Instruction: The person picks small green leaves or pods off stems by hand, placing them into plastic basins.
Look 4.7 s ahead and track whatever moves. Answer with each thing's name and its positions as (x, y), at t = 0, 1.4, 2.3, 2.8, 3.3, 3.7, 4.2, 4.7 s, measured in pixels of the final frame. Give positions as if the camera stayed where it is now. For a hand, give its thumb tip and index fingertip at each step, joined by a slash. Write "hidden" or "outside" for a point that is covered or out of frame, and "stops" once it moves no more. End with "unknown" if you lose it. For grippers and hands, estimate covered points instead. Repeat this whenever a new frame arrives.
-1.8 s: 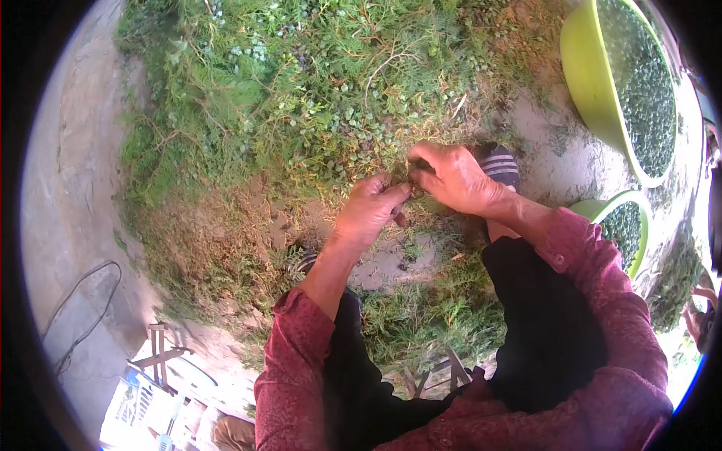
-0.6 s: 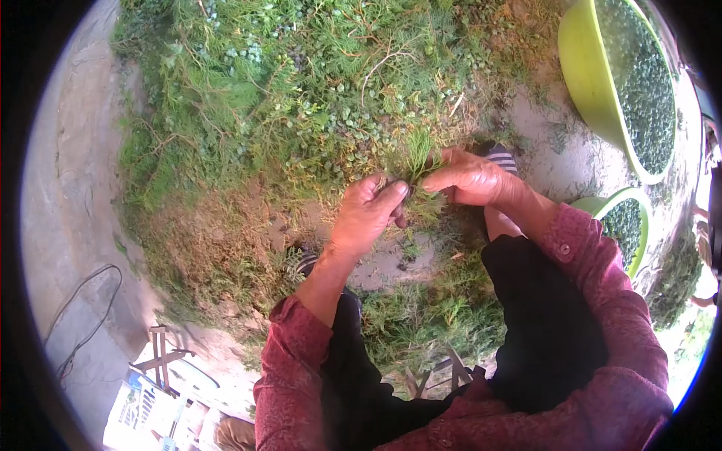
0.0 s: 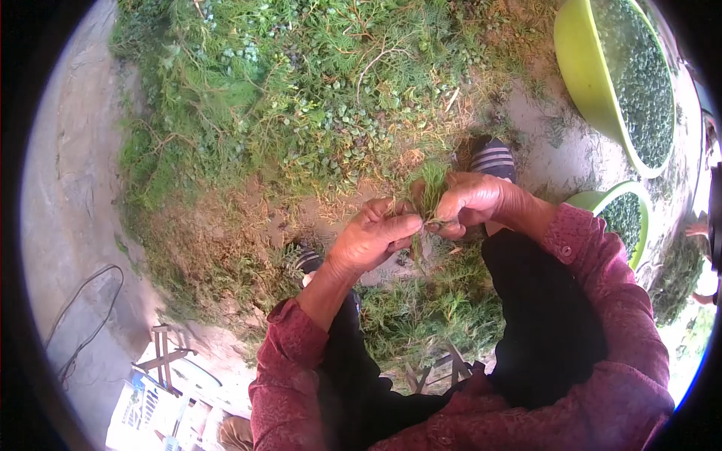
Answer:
left hand: (415, 216)/(415, 223) (393, 181)/(388, 162) (392, 201)/(391, 189) (381, 211)/(380, 204) (390, 198)/(384, 191) (385, 187)/(374, 180) (387, 179)/(378, 171) (356, 183)/(351, 172)
right hand: (443, 215)/(430, 215) (466, 110)/(464, 117) (403, 173)/(400, 164) (416, 160)/(417, 164) (410, 171)/(412, 174) (410, 173)/(412, 185) (414, 165)/(410, 181) (406, 184)/(410, 195)

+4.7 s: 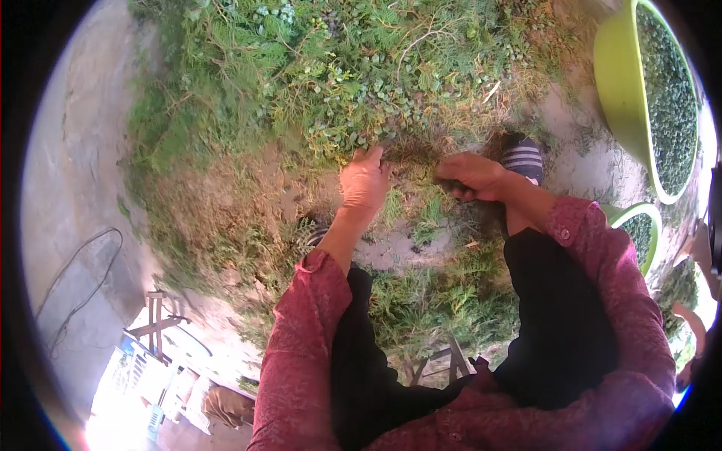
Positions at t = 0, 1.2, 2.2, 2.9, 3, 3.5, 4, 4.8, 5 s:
handful of small green pods: (453, 186) (450, 189) (446, 188) (451, 173) (450, 175) (460, 176) (457, 171) (452, 177) (451, 171)
left hand: (384, 163)/(380, 150) (390, 177)/(381, 170) (371, 155)/(362, 139) (372, 177)/(365, 160) (387, 164)/(378, 143) (393, 142)/(391, 127) (383, 147)/(378, 137) (380, 142)/(376, 138) (417, 159)/(408, 151)
right hand: (437, 170)/(439, 183) (438, 173)/(436, 184) (432, 173)/(432, 183) (437, 157)/(434, 162) (436, 160)/(435, 166) (446, 160)/(443, 167) (445, 153)/(438, 160) (439, 160)/(436, 167) (438, 154)/(434, 163)

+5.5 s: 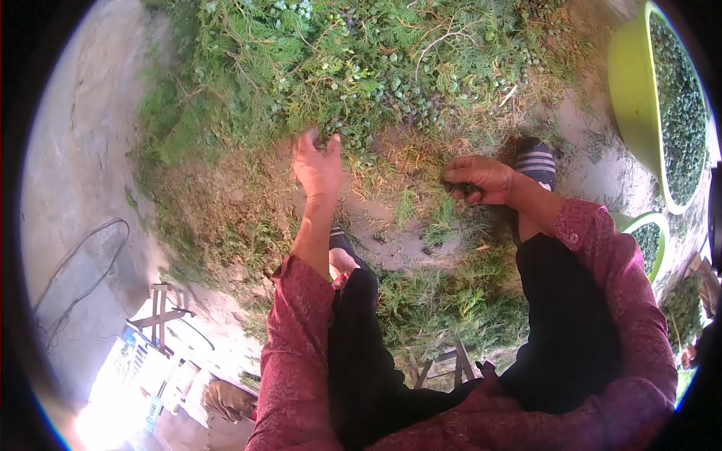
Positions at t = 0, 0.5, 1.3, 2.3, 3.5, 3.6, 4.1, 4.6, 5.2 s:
cypress sprig with blue-green pods: hidden (339, 142) (381, 159) (461, 189) (428, 200) (431, 198) (432, 194) (452, 213) (447, 234)
handful of small green pods: (463, 188) (464, 190) (470, 185) (502, 197) (475, 214) (480, 210) (487, 210) stops
left hand: (333, 139)/(315, 128) (341, 144)/(339, 146) (371, 164)/(367, 168) (451, 195)/(447, 198) (421, 207)/(422, 213) (423, 208)/(422, 214) (430, 206)/(429, 210) (447, 230)/(444, 228) (444, 250)/(440, 250)
right hand: (447, 174)/(444, 177) (449, 176)/(448, 181) (455, 171)/(453, 179) (487, 185)/(463, 178) (454, 209)/(427, 193) (458, 202)/(434, 187) (450, 213)/(438, 200) (476, 204)/(455, 197) (477, 203)/(453, 195)

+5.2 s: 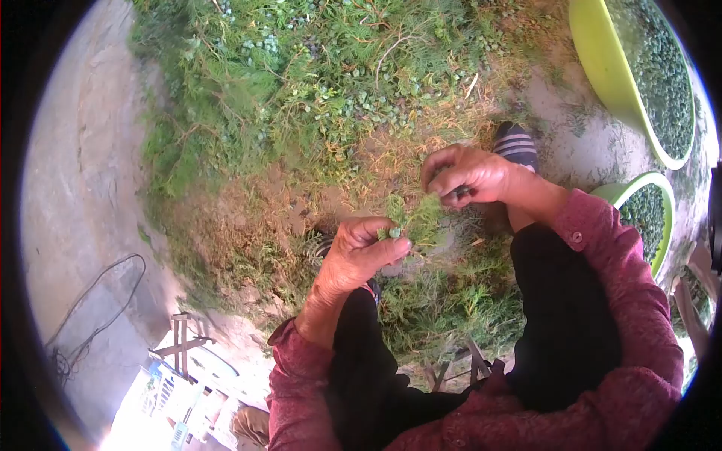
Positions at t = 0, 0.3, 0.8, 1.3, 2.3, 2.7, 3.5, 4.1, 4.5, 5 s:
cypress sprig with blue-green pods: (408, 223) (416, 228) (415, 227) (409, 225) (389, 175) (366, 183) hidden hidden hidden hidden
left hand: (407, 239)/(404, 240) (417, 245)/(406, 253) (420, 240)/(400, 254) (411, 243)/(391, 251) (392, 193)/(383, 212) (369, 205)/(368, 215) (358, 274)/(354, 256) (370, 250)/(366, 232) (396, 231)/(398, 222) (396, 225)/(397, 219)
right hand: (437, 191)/(417, 188) (414, 217)/(406, 215) (420, 222)/(422, 219) (417, 237)/(415, 228) (400, 200)/(410, 205) (458, 198)/(461, 194) (539, 160)/(545, 145) (453, 157)/(454, 152) (422, 159)/(422, 151) (436, 168)/(436, 159)

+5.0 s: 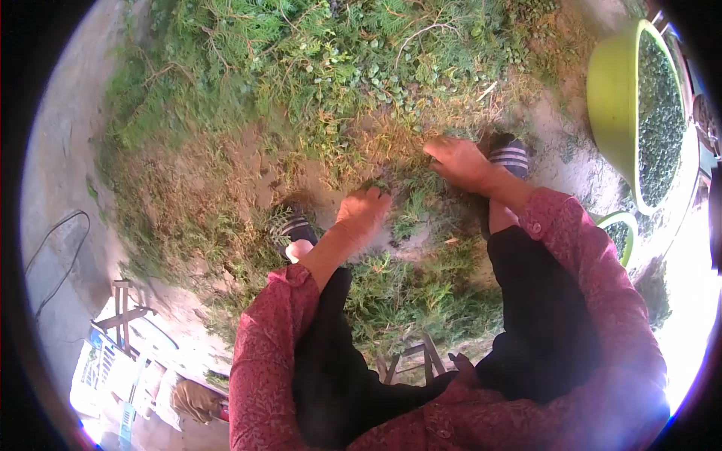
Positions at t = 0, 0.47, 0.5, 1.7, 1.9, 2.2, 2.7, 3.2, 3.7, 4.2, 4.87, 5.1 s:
handful of small green pods: hidden (439, 130) (435, 129) (414, 172) (409, 181) (418, 183) (418, 190) (418, 197) (425, 193) (419, 192) stops
small cypress twig with pods: (379, 187) (376, 211) (376, 211) (387, 179) (392, 185) hidden hidden hidden hidden hidden hidden hidden
left hand: (377, 214)/(380, 207) (380, 213)/(377, 206) (380, 214)/(377, 206) (392, 185)/(389, 180) (389, 194)/(384, 189) (385, 212)/(381, 213) (388, 205)/(381, 201) (353, 181)/(348, 166) (336, 162)/(334, 159) (344, 197)/(343, 190) (330, 165)/(324, 147) (327, 170)/(321, 152)
right hand: (434, 164)/(435, 154) (429, 142)/(434, 134) (426, 137)/(431, 128) (395, 175)/(388, 184) (400, 167)/(392, 175) (410, 172)/(403, 176) (393, 182)/(386, 191) (406, 188)/(402, 191) (411, 186)/(412, 191) (398, 182)/(398, 186) stops

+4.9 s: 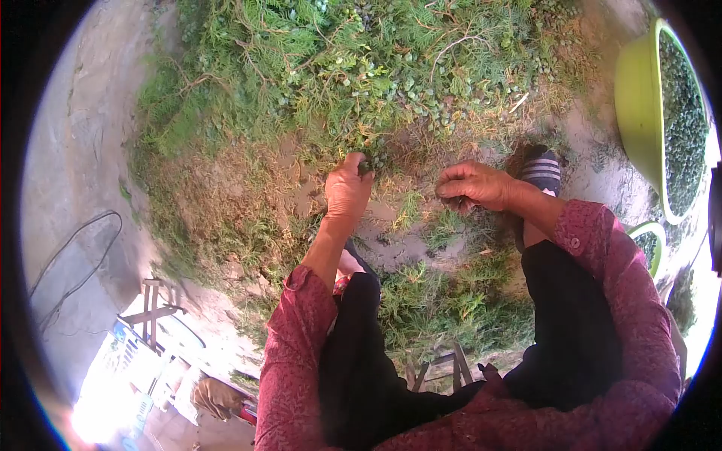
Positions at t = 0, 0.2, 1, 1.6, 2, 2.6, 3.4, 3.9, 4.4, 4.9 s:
handful of small green pods: (456, 202) (455, 203) (449, 198) (446, 195) (449, 197) (448, 195) (440, 200) hidden hidden hidden
thin green cypress twig: hidden hidden hidden hidden (382, 164) (373, 174) (407, 191) (419, 198) (392, 244) hidden
left hand: (369, 176)/(362, 159) (365, 181)/(360, 164) (370, 176)/(367, 166) (381, 173)/(379, 158) (382, 172)/(380, 158) (369, 175)/(374, 177) (389, 188)/(395, 184) (419, 205)/(416, 199) (386, 253)/(384, 247) (352, 340)/(355, 337)
right hand: (440, 191)/(440, 197) (440, 195)/(440, 200) (435, 183)/(438, 200) (437, 178)/(433, 190) (438, 181)/(434, 195) (437, 180)/(433, 194) (425, 186)/(424, 193) (426, 190)/(431, 201) (402, 246)/(410, 247) (400, 255)/(404, 255)

